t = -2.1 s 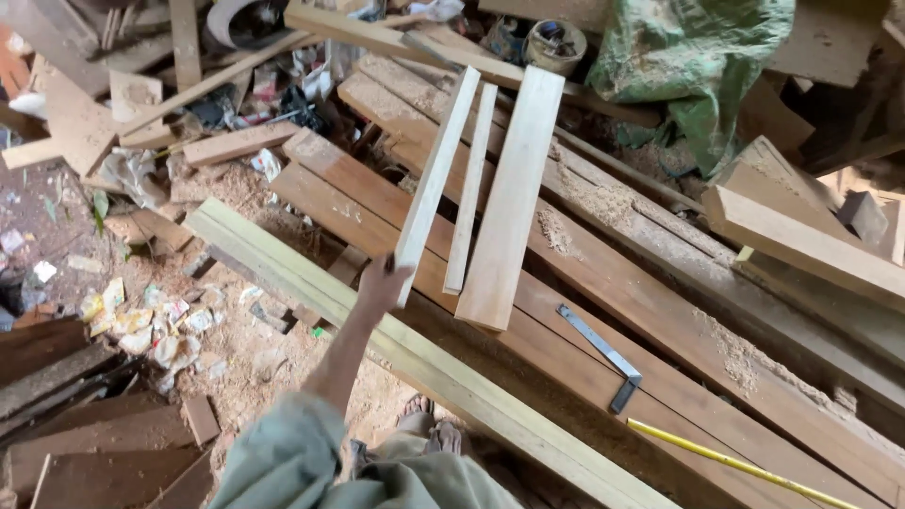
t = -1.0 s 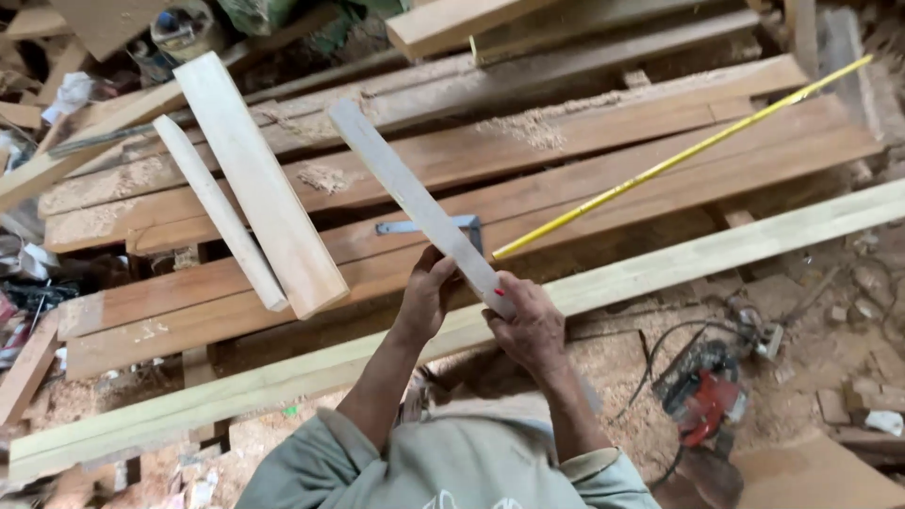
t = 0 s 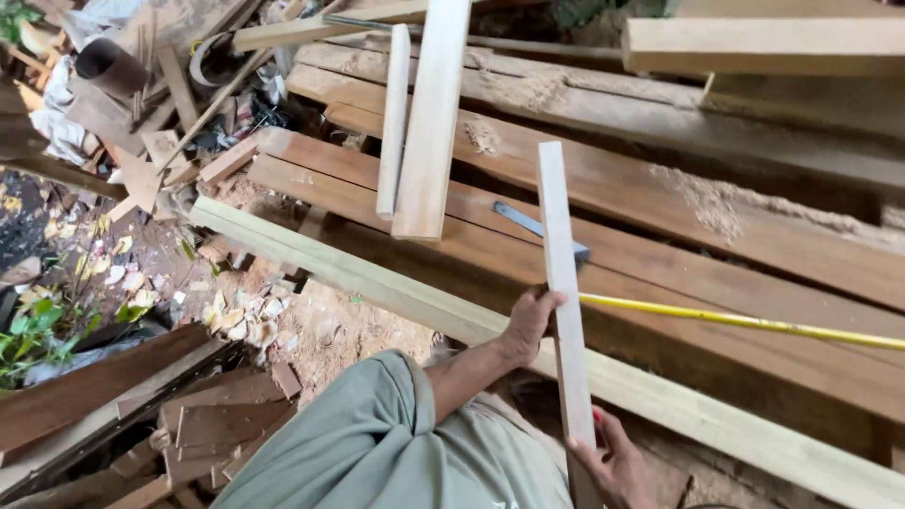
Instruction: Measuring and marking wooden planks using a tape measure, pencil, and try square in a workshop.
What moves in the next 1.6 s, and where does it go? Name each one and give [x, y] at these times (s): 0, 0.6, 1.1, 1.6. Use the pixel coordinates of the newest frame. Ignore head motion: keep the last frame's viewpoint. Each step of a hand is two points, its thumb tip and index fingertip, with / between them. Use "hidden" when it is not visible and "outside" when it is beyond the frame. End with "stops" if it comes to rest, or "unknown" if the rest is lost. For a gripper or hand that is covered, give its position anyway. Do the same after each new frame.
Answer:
short pale wooden strip: [566, 297] [362, 158] [268, 89] [268, 89]
short pale wooden strip: [393, 122] [393, 122] [393, 116] [360, 117]
red pencil: [597, 417] [524, 378] [491, 372] [456, 365]
left hand: [562, 296]/[566, 293] [366, 125]/[373, 129] [397, 134]/[377, 118] [348, 127]/[363, 132]
right hand: [573, 440]/[586, 410] [498, 380]/[513, 373] unknown

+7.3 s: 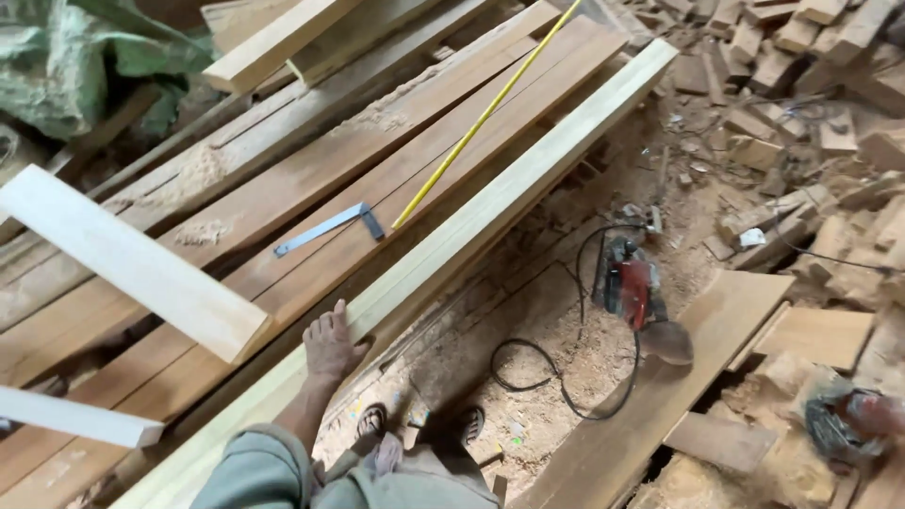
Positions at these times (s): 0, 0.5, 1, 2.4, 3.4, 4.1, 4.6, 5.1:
short pale wooden strip: hidden hidden [617, 371] [507, 167] [537, 130] [572, 71] [549, 83] [539, 70]
yellow measuring tape: [488, 113] [488, 113] [488, 113] [488, 113] [488, 113] [517, 60] [513, 66] [508, 66]
red pencil: hidden hidden [627, 412] hidden [573, 138] [589, 67] [550, 133] [543, 48]
left hand: [373, 342]/[341, 301] [373, 347]/[339, 306] [376, 336]/[344, 303] [435, 285]/[410, 275] [437, 204]/[414, 190] [440, 211]/[422, 188] [421, 223]/[419, 215] [429, 173]/[426, 177]

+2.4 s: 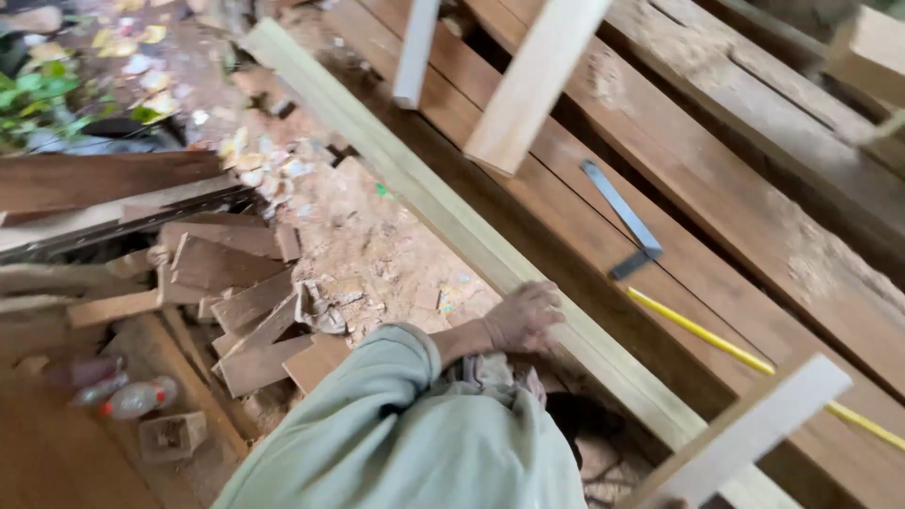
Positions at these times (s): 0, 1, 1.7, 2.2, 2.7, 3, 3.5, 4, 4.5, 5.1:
short pale wooden strip: [738, 438] [788, 497] outside outside outside stops
yellow measuring tape: [764, 368] [764, 368] [835, 420] [836, 434] [781, 429] [777, 421] [764, 429] [784, 501] [781, 503] outside
red pencil: hidden outside outside [812, 503] outside outside outside outside outside outside
left hand: [554, 348]/[563, 320] [670, 337]/[688, 309] [659, 342]/[692, 320] [642, 318]/[652, 316] [708, 343]/[701, 338] [711, 392]/[702, 384] [675, 452]/[667, 447] [711, 438]/[706, 429] [715, 438]/[715, 426] [733, 451]/[716, 433]
right hand: [678, 487]/[673, 485] outside outside outside outside outside outside outside outside outside

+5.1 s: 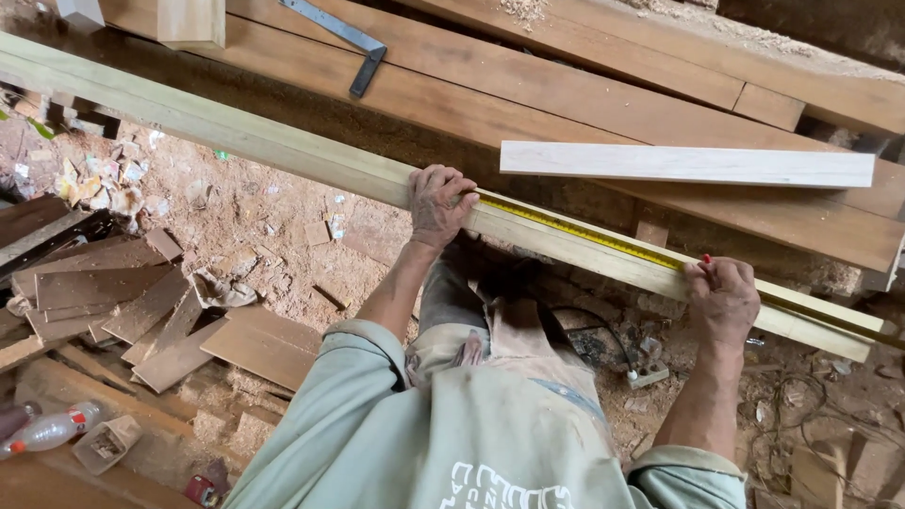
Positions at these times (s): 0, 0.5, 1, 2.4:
yellow measuring tape: [658, 260] [663, 258] [719, 276] [734, 276]
red pencil: [707, 260] [709, 257] [668, 252] [652, 252]
right hand: [692, 265]/[705, 273] [695, 264]/[704, 265] [670, 262]/[669, 259] [656, 253]/[655, 245]

